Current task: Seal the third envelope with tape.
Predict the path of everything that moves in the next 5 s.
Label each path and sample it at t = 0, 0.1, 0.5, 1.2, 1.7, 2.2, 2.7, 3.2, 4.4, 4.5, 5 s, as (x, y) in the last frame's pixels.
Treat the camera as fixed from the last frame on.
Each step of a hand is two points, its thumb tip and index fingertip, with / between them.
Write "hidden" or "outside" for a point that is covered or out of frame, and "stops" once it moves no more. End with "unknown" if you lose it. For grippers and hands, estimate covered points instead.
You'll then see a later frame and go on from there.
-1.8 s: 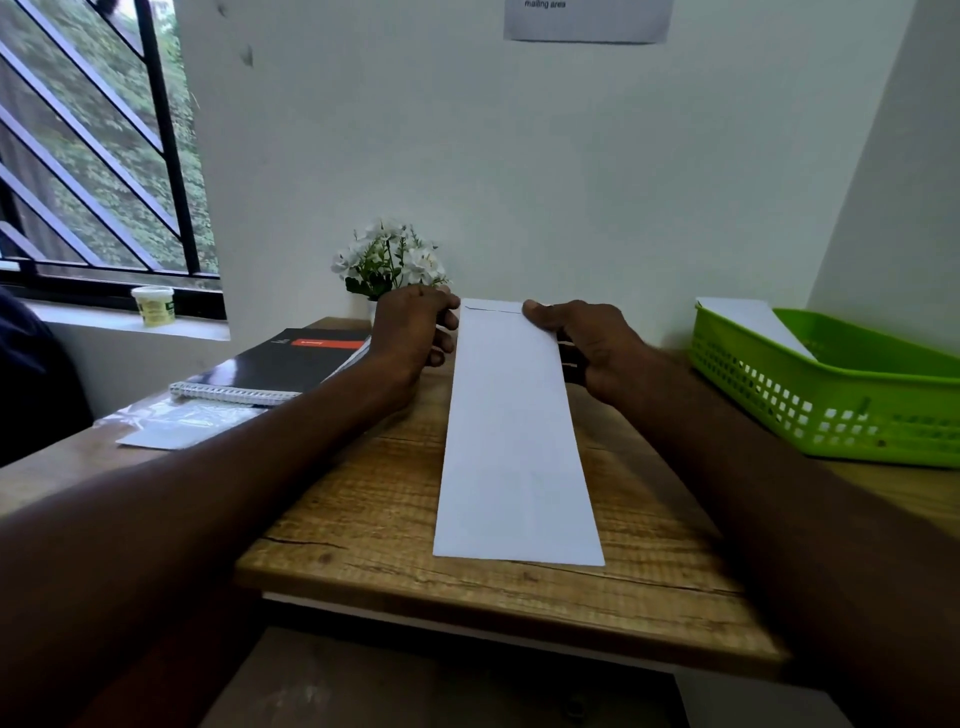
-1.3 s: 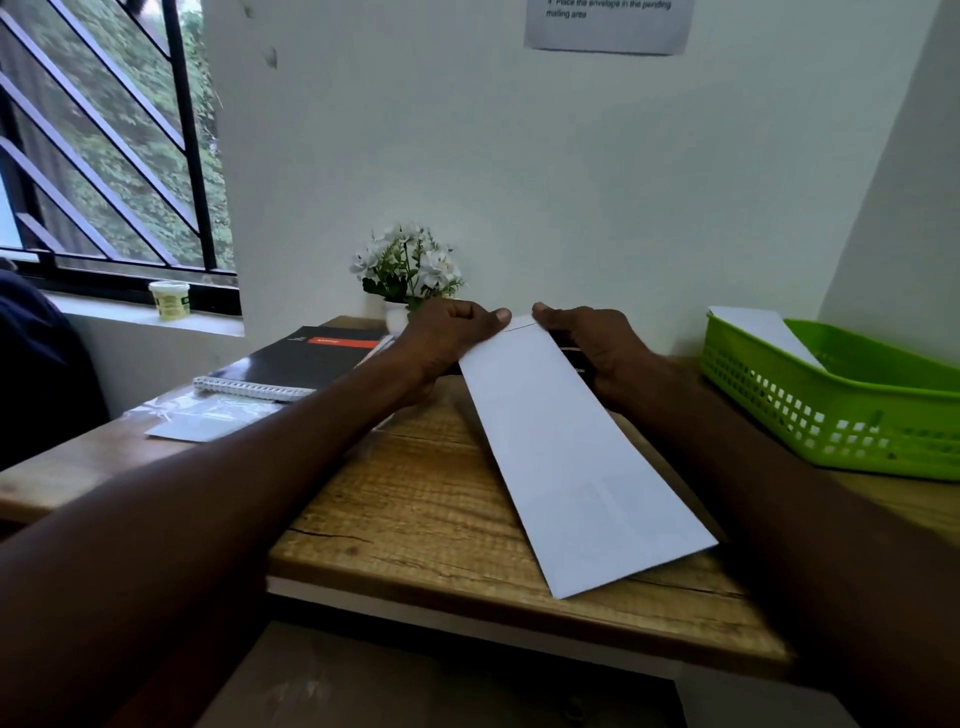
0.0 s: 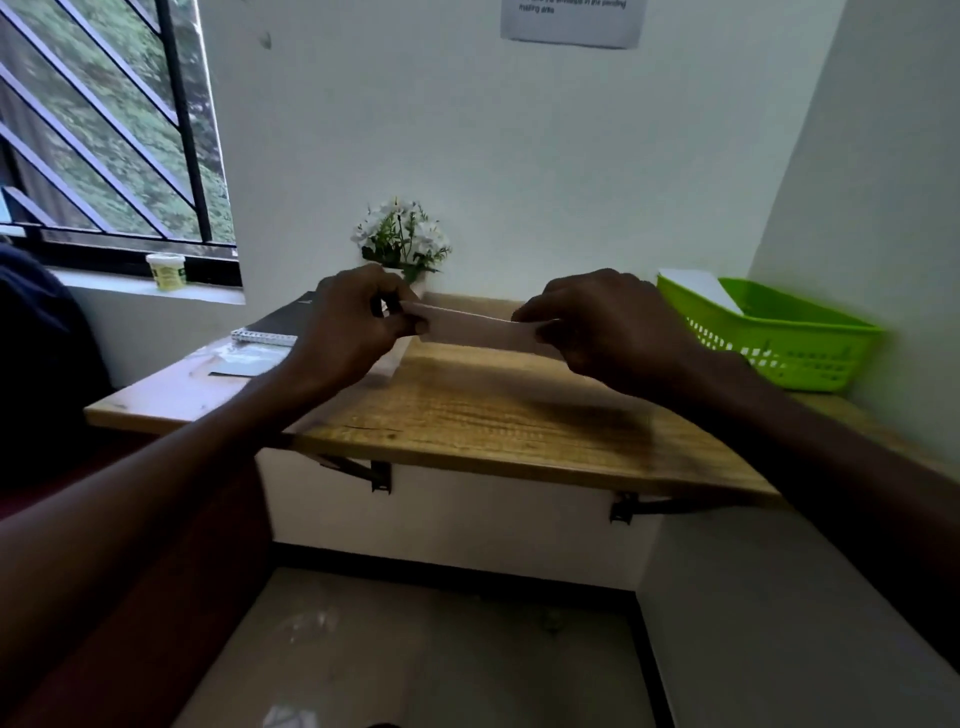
long white envelope: (480, 329) (477, 345) (512, 402) (524, 401) (506, 400) (527, 402) (520, 398) (539, 376) stops
small roll of stamps: hidden hidden (610, 340) (610, 340) (610, 340) (610, 340) (610, 340) hidden (603, 336) (602, 336) (570, 316)
left hand: (425, 326)/(415, 317) (419, 343)/(418, 336) (381, 353)/(442, 352) (488, 385)/(489, 356) (494, 388)/(499, 361) (493, 387)/(501, 341) (473, 373)/(486, 352) (480, 351)/(481, 354) (549, 319)/(555, 322) (548, 322)/(554, 322) (554, 301)/(551, 304)
right hand: (541, 329)/(511, 314) (538, 345)/(507, 331) (518, 383)/(512, 380) (560, 397)/(560, 369) (512, 386)/(515, 362) (567, 387)/(584, 358) (549, 395)/(571, 385) (559, 349)/(554, 351) (607, 336)/(610, 337) (609, 335)/(617, 338) (568, 320)/(569, 317)

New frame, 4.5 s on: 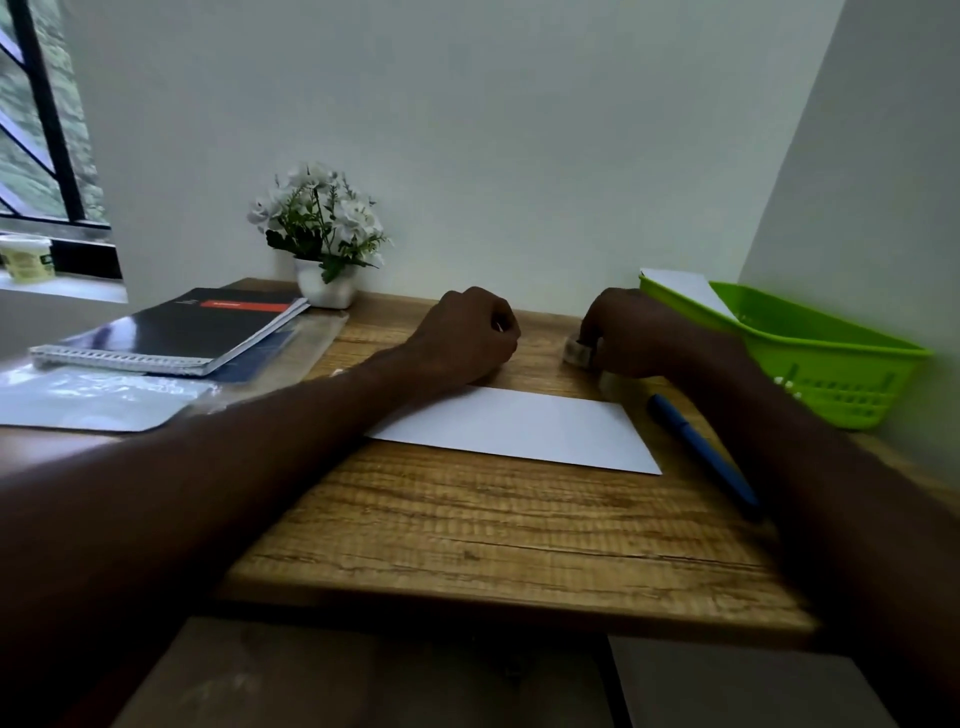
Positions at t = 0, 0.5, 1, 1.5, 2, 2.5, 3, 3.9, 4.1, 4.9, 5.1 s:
small roll of stamps: (578, 353) (538, 326) (539, 332) (580, 348) (592, 358) stops
single postage stamp: hidden (524, 316) (520, 317) (514, 318) (562, 344) (545, 349) (523, 289) (523, 279) (522, 279) (523, 287) (522, 287)
left hand: (508, 333)/(516, 333) (515, 306)/(512, 309) (507, 308)/(507, 312) (500, 310)/(501, 314) (551, 331)/(545, 335) (538, 336)/(532, 338) (519, 280)/(515, 301) (521, 276)/(513, 284) (524, 275)/(500, 290) (495, 261)/(491, 296) (502, 272)/(503, 289)
right hand: (585, 351)/(595, 353) (534, 331)/(535, 327) (531, 324)/(541, 324) (566, 340)/(587, 350) (562, 323)/(588, 321) (562, 293)/(575, 312) (534, 296)/(533, 298) (526, 283)/(528, 291) (525, 284)/(529, 292) (530, 298)/(529, 304) (529, 300)/(529, 306)

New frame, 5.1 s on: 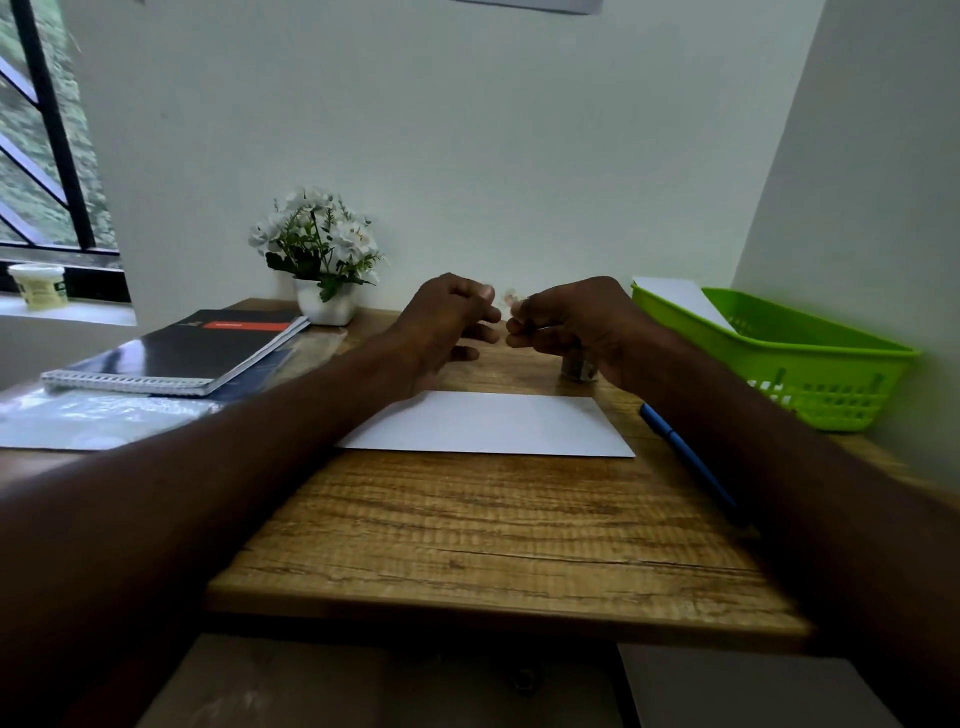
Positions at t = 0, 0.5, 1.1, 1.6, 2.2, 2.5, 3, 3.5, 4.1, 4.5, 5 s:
single postage stamp: (511, 300) (507, 303) (505, 304) (505, 306) (502, 311) (502, 312) (507, 304) (499, 308) (499, 316) (499, 309) (506, 313)
left hand: (491, 286)/(493, 303) (507, 296)/(502, 295) (507, 297)/(495, 299) (510, 299)/(484, 297) (506, 307)/(496, 309) (506, 307)/(480, 305) (484, 283)/(486, 303) (500, 281)/(503, 299) (505, 305)/(487, 315) (470, 264)/(476, 310) (505, 306)/(503, 318)
right hand: (518, 312)/(520, 318) (510, 305)/(515, 309) (505, 304)/(514, 310) (509, 309)/(514, 314) (507, 315)/(512, 320) (507, 315)/(513, 321) (511, 311)/(515, 318) (510, 316)/(515, 321) (503, 314)/(513, 322) (498, 309)/(509, 321) (506, 314)/(513, 322)

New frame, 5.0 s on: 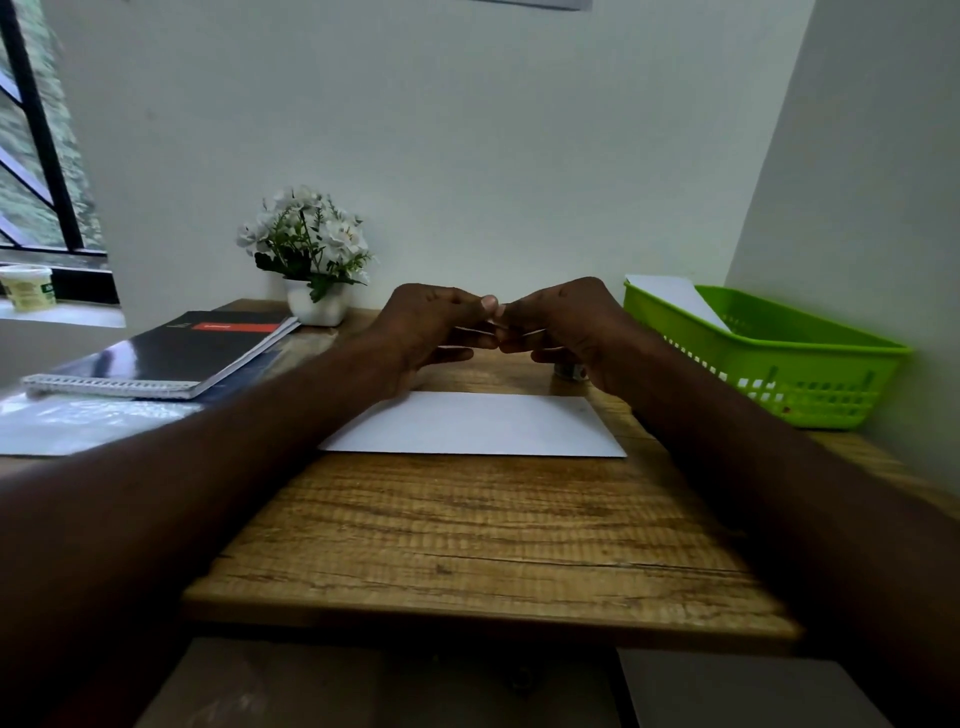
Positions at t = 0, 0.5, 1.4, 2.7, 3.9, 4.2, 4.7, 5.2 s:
single postage stamp: (497, 312) (496, 303) (499, 296) (512, 313) (552, 362) (565, 375) (577, 395) (576, 397)
left hand: (495, 305)/(494, 317) (495, 290)/(495, 306) (496, 287)/(489, 302) (479, 298)/(465, 314) (514, 397)/(534, 384) (526, 397)/(544, 387) stops
right hand: (496, 313)/(504, 321) (490, 298)/(515, 309) (491, 304)/(505, 311) (520, 312)/(504, 299) (553, 357)/(547, 349) (560, 372)/(565, 371) (566, 397)/(586, 395) (565, 398)/(590, 394)

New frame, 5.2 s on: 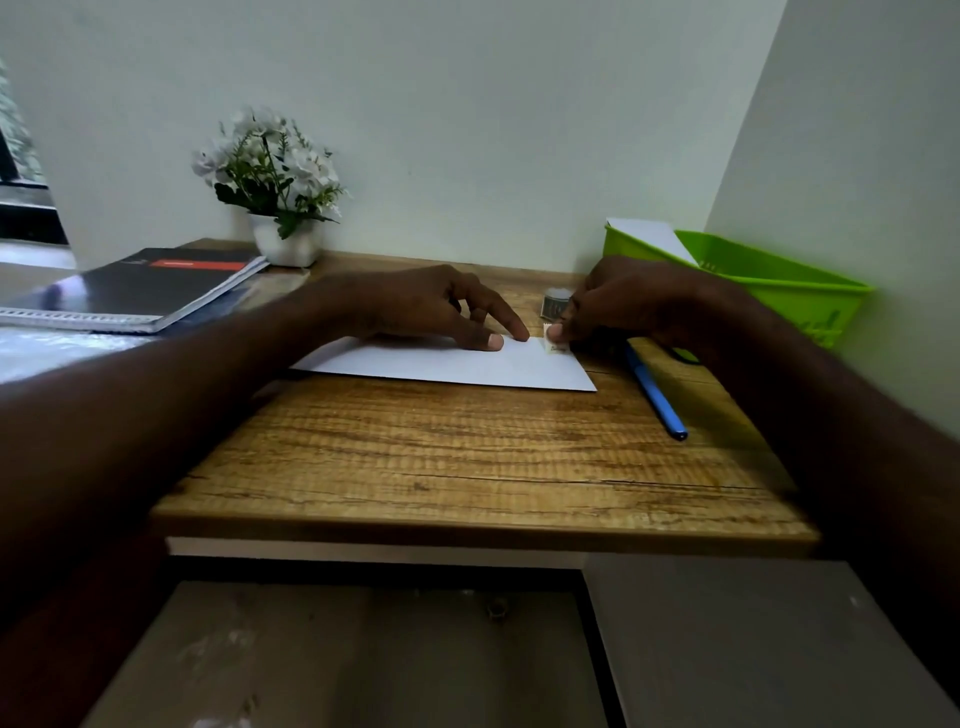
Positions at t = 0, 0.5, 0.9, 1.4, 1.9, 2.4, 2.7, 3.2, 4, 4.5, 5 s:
left hand: (504, 339)/(527, 330) (505, 337)/(529, 330) (501, 343)/(527, 333) (498, 342)/(531, 333) (498, 345)/(539, 333) (496, 347)/(543, 333) (496, 347)/(546, 330) (495, 348)/(540, 335) (496, 347)/(539, 330) (500, 350)/(541, 331) (483, 298)/(459, 301)
right hand: (543, 336)/(567, 333) (538, 344)/(564, 341) (544, 342)/(562, 331) (548, 324)/(567, 320) (562, 317)/(571, 321) (560, 354)/(566, 341) (535, 345)/(574, 340) (548, 338)/(567, 335) (542, 332)/(567, 331) (557, 336)/(576, 337) (587, 322)/(589, 326)

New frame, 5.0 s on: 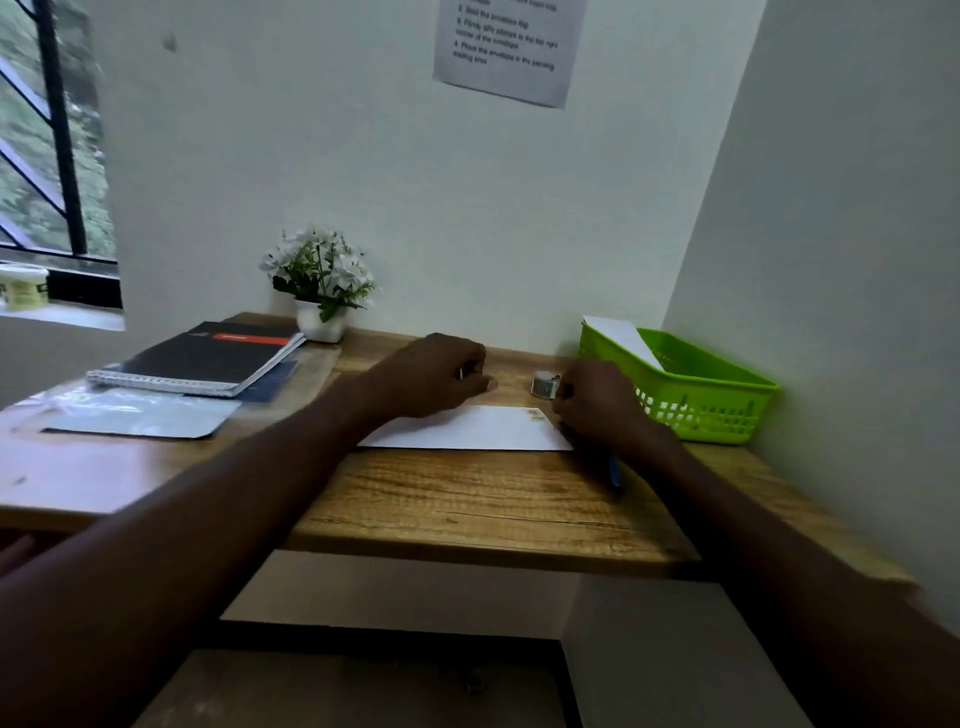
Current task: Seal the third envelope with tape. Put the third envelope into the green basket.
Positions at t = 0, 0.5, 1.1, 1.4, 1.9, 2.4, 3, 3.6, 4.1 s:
long white envelope: (458, 429) (433, 427) (459, 334) (507, 278) (677, 242) (656, 342) (624, 335) stops
left hand: (489, 381)/(470, 382) (384, 365)/(394, 344) (382, 277)/(354, 288) (400, 279)/(405, 268) (593, 193)/(596, 186) (617, 334)/(612, 329) (592, 327)/(592, 330) (475, 388)/(448, 378) (470, 389)/(444, 379)
right hand: (567, 403)/(569, 405) (437, 429)/(438, 391) (499, 318)/(489, 308) (571, 274)/(555, 260) (732, 251)/(723, 229) (691, 361)/(701, 345) (664, 325)/(669, 315) (520, 375)/(533, 368) (569, 380)/(580, 376)

